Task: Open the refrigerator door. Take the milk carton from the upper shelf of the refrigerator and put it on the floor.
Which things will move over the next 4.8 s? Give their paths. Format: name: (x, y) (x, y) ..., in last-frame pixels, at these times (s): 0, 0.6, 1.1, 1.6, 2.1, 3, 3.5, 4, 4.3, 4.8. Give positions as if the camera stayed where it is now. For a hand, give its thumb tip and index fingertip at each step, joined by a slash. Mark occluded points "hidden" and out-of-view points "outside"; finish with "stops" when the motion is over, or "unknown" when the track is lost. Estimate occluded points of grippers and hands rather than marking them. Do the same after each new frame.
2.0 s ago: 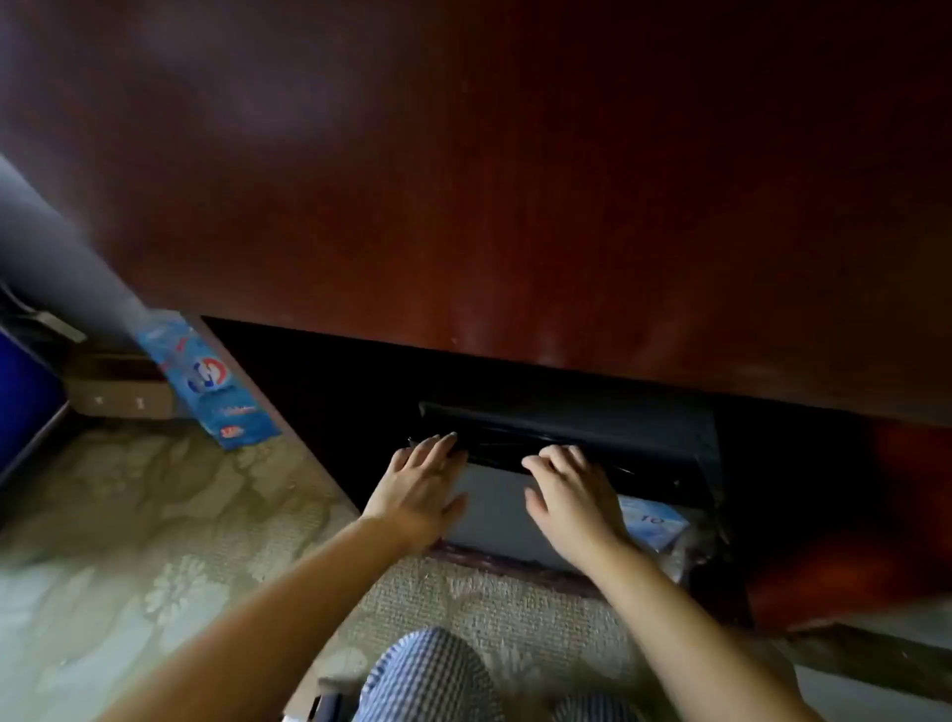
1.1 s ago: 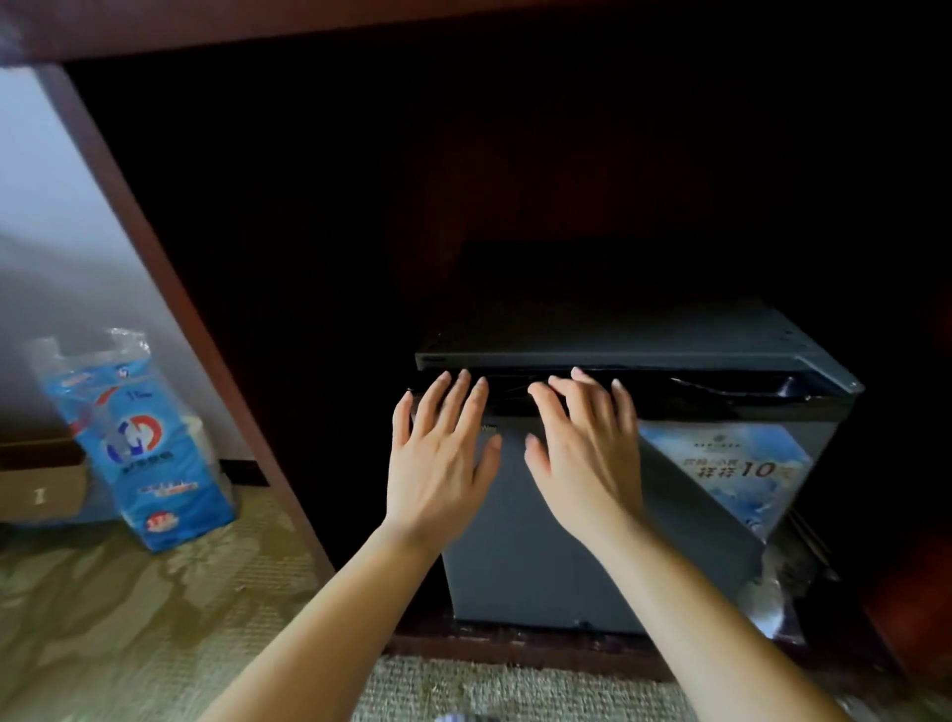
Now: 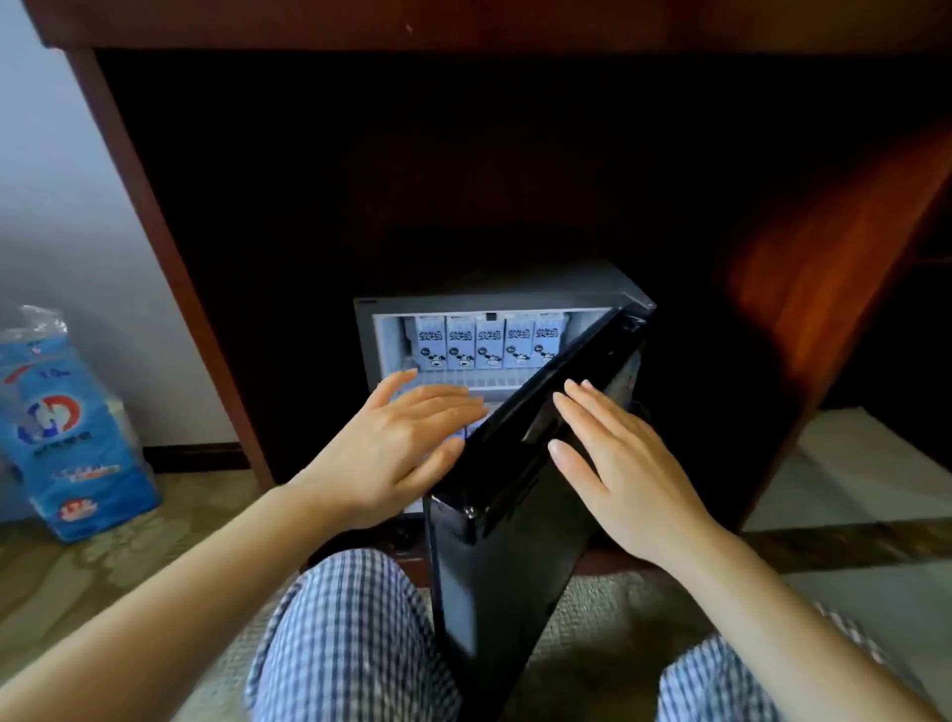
mini refrigerator door: (528, 514) (709, 585) (759, 516) (734, 473) (727, 467) (724, 452) stops
blue and white milk carton: (461, 342) (461, 342) (461, 342) (461, 342) (461, 342) (461, 342) (461, 342) (461, 342) (457, 347) (455, 365)
left hand: (470, 435)/(484, 410) (748, 410)/(756, 376) (813, 375)/(819, 342) (789, 349)/(799, 310) (780, 360)/(785, 308) (498, 337)/(495, 292) (448, 374)/(444, 336) (448, 353)/(436, 317) (445, 351)/(434, 317) (430, 385)/(426, 336)
right hand: (559, 440)/(551, 378) (782, 472)/(772, 407) (850, 426)/(886, 355) (830, 364)/(865, 316) (826, 352)/(859, 307) (576, 327)/(581, 287) (506, 375)/(499, 343) (466, 357)/(463, 318) (460, 349)/(464, 323) (467, 390)/(453, 360)

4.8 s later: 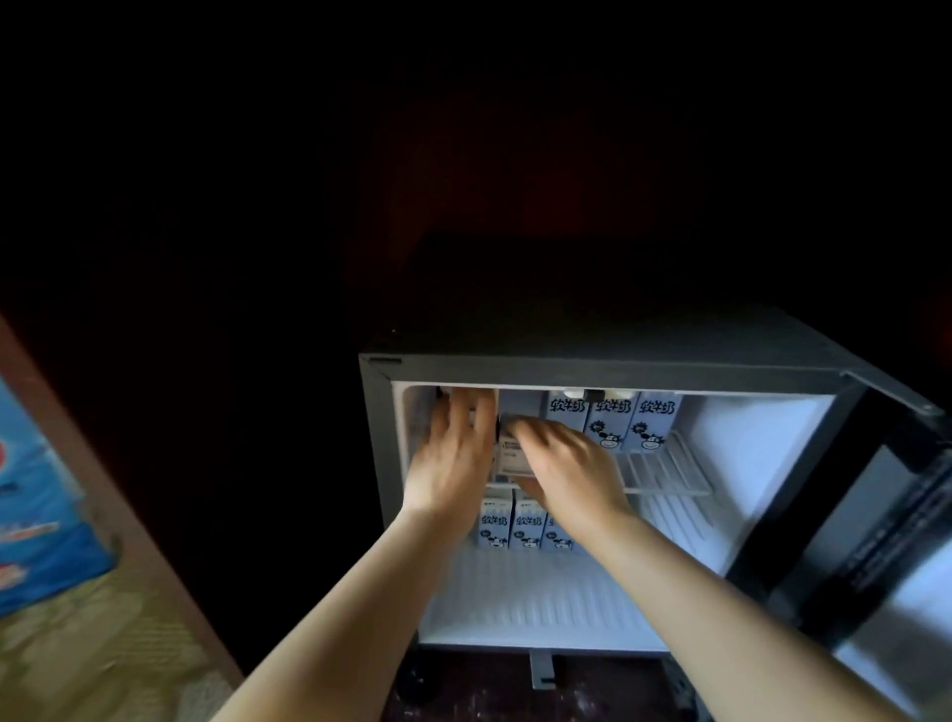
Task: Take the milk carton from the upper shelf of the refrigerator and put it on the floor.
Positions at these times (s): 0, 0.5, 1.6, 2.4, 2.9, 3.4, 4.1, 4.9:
blue and white milk carton: (464, 421) (489, 455) outside outside outside outside hidden hidden
blue and white milk carton: (516, 450) (534, 459) outside outside outside outside hidden hidden
left hand: (476, 483)/(475, 404) (482, 472)/(482, 422) outside outside outside outside outside (589, 455)/(584, 384)
right hand: (533, 494)/(515, 445) (528, 501)/(534, 451) outside outside outside outside outside (654, 466)/(642, 387)

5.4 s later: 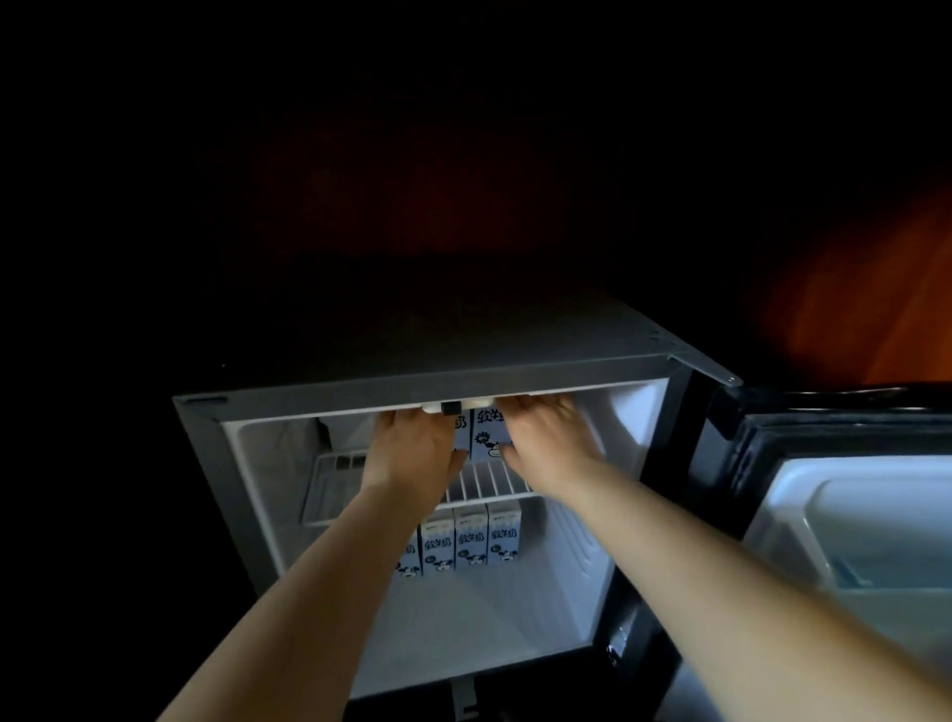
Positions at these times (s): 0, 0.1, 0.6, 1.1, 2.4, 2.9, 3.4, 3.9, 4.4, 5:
blue and white milk carton: (461, 432) (462, 433) (470, 444) (478, 478) outside outside outside outside outside hidden
blue and white milk carton: (489, 432) (493, 431) (504, 451) (527, 470) outside outside outside outside outside hidden
left hand: (466, 440)/(444, 405) (468, 449)/(454, 398) (472, 460)/(473, 412) (467, 525)/(461, 471) outside outside outside outside outside outside/(695, 696)
right hand: (500, 440)/(491, 381) (504, 454)/(491, 384) (517, 478)/(504, 442) (538, 520)/(534, 473) outside outside outside outside outside (832, 670)/(810, 638)

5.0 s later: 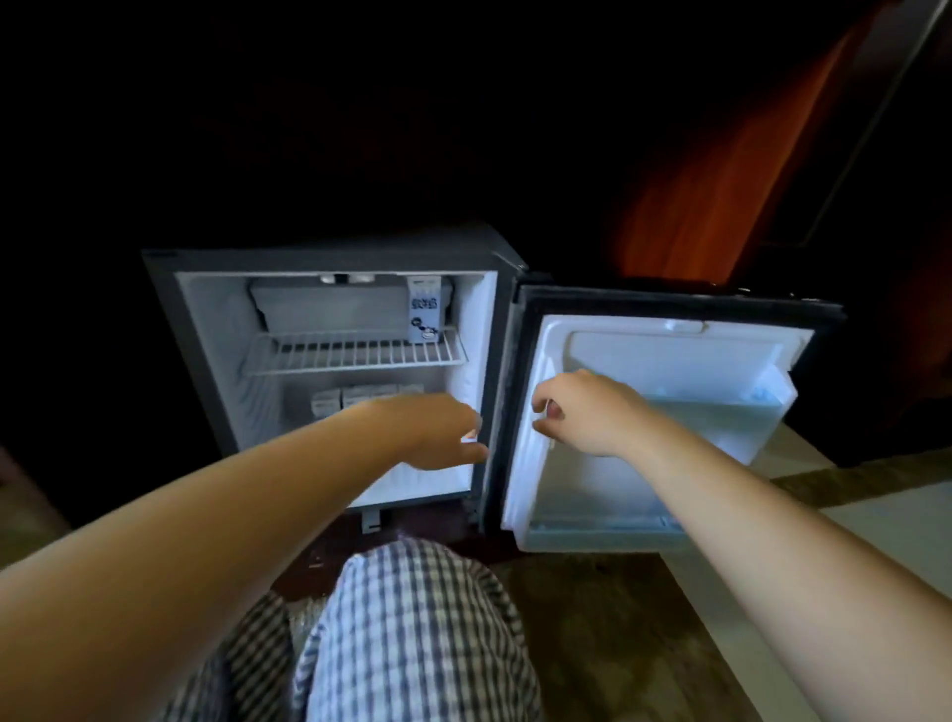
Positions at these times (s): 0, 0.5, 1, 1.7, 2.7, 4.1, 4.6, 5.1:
blue and white milk carton: (424, 310) (424, 310) (415, 315) (429, 325) (488, 387) outside outside outside
left hand: (489, 446)/(467, 440) (404, 355)/(397, 351) (408, 339)/(392, 314) (423, 350)/(414, 315) (490, 420)/(468, 395) outside outside outside
right hand: (534, 418)/(536, 411) (442, 335)/(443, 312) (422, 317)/(419, 289) (420, 323)/(431, 303) (478, 364)/(500, 352) outside outside outside

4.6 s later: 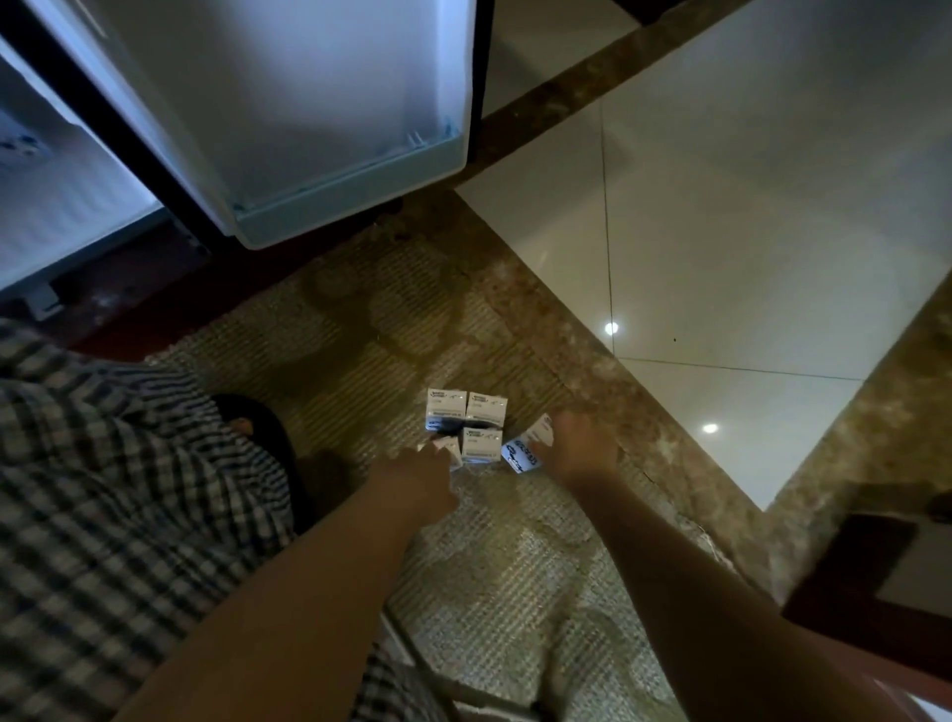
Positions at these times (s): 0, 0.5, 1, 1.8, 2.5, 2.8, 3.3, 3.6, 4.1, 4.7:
left hand: (460, 492)/(450, 451) (464, 478)/(459, 450) (418, 377)/(405, 370) outside outside outside outside outside outside outside
right hand: (539, 439)/(554, 428) (527, 428)/(535, 420) (485, 333)/(490, 336) outside outside outside outside outside outside outside

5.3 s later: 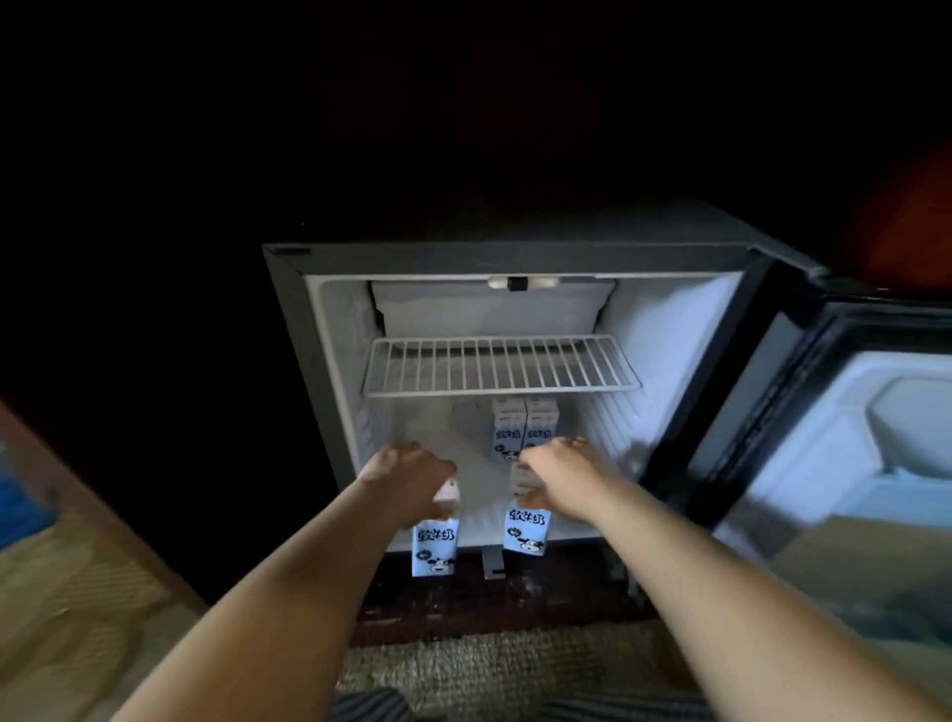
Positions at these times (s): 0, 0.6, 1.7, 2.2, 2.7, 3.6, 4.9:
blue and white milk carton: (434, 533) (570, 539) outside outside outside outside hidden
blue and white milk carton: (528, 512) (792, 578) outside outside outside outside hidden
left hand: (453, 503)/(451, 465) (611, 502)/(602, 424) outside outside outside outside (497, 475)/(475, 454)
right hand: (516, 498)/(525, 473) (721, 522)/(740, 461) outside outside outside outside (550, 447)/(547, 450)

